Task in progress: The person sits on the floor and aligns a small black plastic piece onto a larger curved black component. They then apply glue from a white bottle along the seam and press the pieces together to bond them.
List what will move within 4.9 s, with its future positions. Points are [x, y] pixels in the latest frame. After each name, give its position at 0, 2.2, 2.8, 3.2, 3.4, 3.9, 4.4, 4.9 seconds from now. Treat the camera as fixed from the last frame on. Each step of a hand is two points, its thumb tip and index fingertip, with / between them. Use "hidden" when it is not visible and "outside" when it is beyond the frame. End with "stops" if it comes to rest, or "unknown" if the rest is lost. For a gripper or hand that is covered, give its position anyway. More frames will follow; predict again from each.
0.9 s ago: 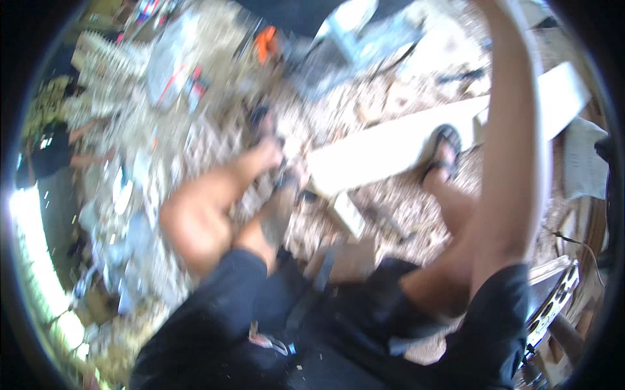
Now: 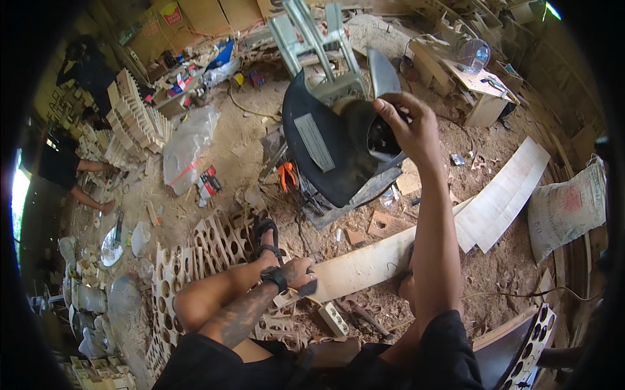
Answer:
small black plastic blade fragment: [308, 289] [380, 192] [369, 200] [373, 198] [370, 198] [386, 205] [368, 198] [365, 198]
left hand: [316, 275]/[310, 268] [344, 186]/[349, 186] [342, 182]/[348, 179] [340, 181]/[346, 179] [341, 184]/[347, 182] [341, 186]/[346, 187] [343, 194]/[348, 190] [345, 193]/[347, 199]
right hand: [378, 105]/[382, 103] [397, 201]/[391, 194] [380, 214]/[373, 210] [382, 214]/[376, 211] [382, 211]/[371, 211] [397, 212]/[395, 208] [379, 186]/[374, 185] [373, 185]/[373, 174]

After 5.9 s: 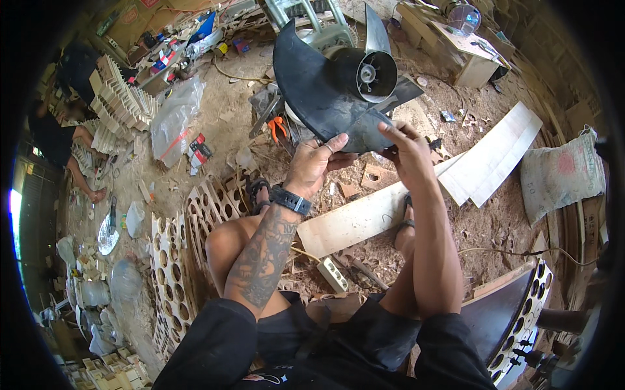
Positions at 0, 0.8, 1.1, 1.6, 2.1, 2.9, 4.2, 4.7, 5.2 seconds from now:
small black plastic blade fragment: [369, 133] [365, 133] [360, 133] [362, 133] [361, 133] [359, 132] [365, 130] [359, 125] [360, 126]
left hand: [344, 136]/[346, 139] [332, 129]/[339, 135] [326, 126]/[339, 131] [325, 124]/[339, 134] [327, 126]/[339, 130] [326, 127]/[335, 127] [299, 98]/[313, 110] [307, 113]/[314, 118] [314, 117]/[321, 123]
right hand: [383, 122]/[385, 119] [373, 124]/[374, 122] [370, 126]/[371, 126] [372, 125]/[374, 125] [369, 126]/[371, 124] [371, 127]/[369, 125] [377, 125]/[375, 123] [370, 121]/[372, 118] [373, 126]/[373, 122]

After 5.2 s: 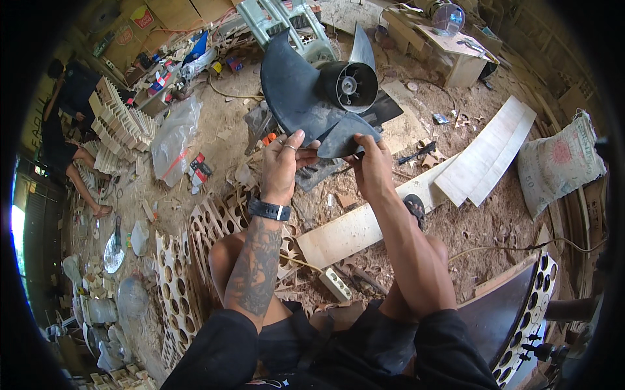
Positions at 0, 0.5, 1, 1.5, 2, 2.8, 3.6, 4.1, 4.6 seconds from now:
small black plastic blade fragment: [346, 136] [354, 129] [345, 141] [343, 143] [345, 146] [407, 124] [404, 171] [400, 213] [400, 213]
left hand: [300, 132]/[308, 137] [304, 133]/[312, 136] [306, 132]/[316, 131] [318, 141]/[321, 136] [319, 141]/[321, 138] [292, 129]/[302, 135] [274, 131]/[282, 128] [282, 136]/[278, 134] [281, 131]/[280, 132]
right hand: [358, 136]/[359, 132] [368, 146]/[360, 132] [349, 161]/[337, 149] [354, 167]/[342, 140] [360, 142]/[356, 140] [424, 123]/[422, 121] [434, 115]/[424, 125] [449, 118]/[437, 124] [430, 127]/[423, 137]

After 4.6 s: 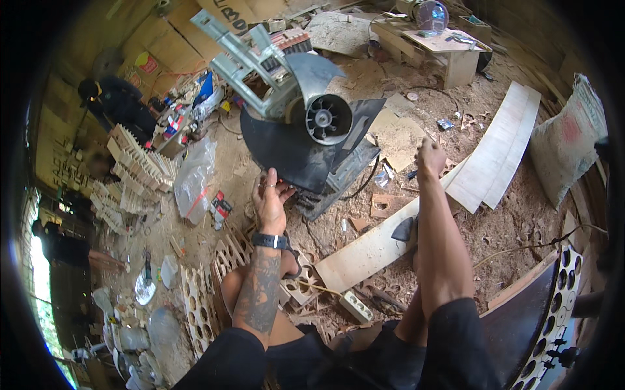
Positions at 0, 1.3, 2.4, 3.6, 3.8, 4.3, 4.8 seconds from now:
small black plastic blade fragment: [402, 231] [396, 235] [407, 102] [406, 144] [399, 139] [385, 136] [366, 148]
left hand: [272, 171]/[273, 170] [266, 160]/[263, 157] [272, 161]/[274, 161] [267, 170]/[270, 164] [263, 161]/[268, 156] stops
right hand: [425, 137]/[420, 149] [398, 230]/[406, 228] [443, 99]/[436, 94] [432, 130]/[424, 134] [425, 132]/[420, 131] [412, 130]/[408, 129] [393, 138]/[394, 123]

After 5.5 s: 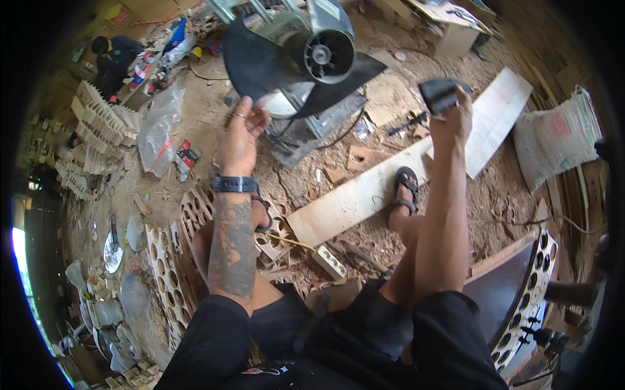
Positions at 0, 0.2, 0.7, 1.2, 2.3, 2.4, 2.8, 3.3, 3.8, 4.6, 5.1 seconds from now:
small black plastic blade fragment: [441, 95] [435, 101] [409, 109] [409, 112] [393, 100] [393, 100] [396, 101] [403, 102] [402, 102] stops
left hand: [246, 100]/[252, 101] [246, 100]/[251, 101] [250, 103]/[252, 105] [260, 105]/[260, 103] [273, 116]/[269, 115] [271, 115]/[268, 114] [256, 105]/[254, 107] [250, 100]/[250, 104] [234, 96]/[245, 99] [232, 100]/[242, 100] [230, 101]/[235, 102]
right hand: [459, 85]/[454, 82] [456, 86]/[446, 87] [422, 76]/[416, 83] [419, 80]/[413, 88] [408, 71]/[401, 76] [409, 70]/[401, 75] [415, 71]/[407, 77] [423, 73]/[415, 77] [422, 73]/[414, 79] [419, 72]/[411, 78] [417, 76]/[408, 79]

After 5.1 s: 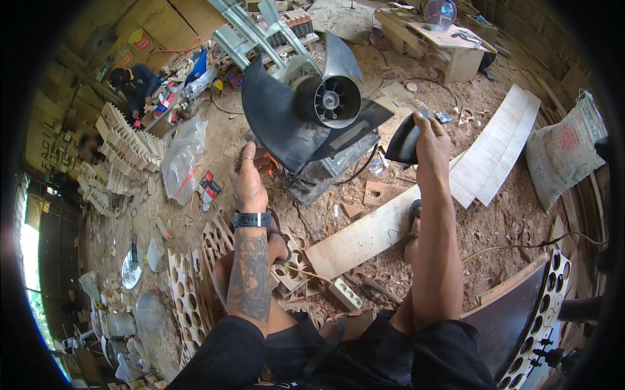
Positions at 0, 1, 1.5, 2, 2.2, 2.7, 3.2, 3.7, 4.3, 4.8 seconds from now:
small black plastic blade fragment: [403, 140] [408, 110] [419, 123] [430, 138] [435, 144] [428, 148] [416, 140] [419, 134] [423, 146] [424, 141]
left hand: [249, 143]/[254, 144] [262, 146]/[267, 142] [250, 133]/[258, 126] [264, 146]/[272, 142] [262, 146]/[267, 142] [250, 145]/[253, 137] [275, 152]/[252, 129] [241, 109]/[258, 117] [287, 35]/[294, 34] [330, 41]/[331, 21]
right hand: [420, 114]/[412, 117] [430, 112]/[427, 109] unknown

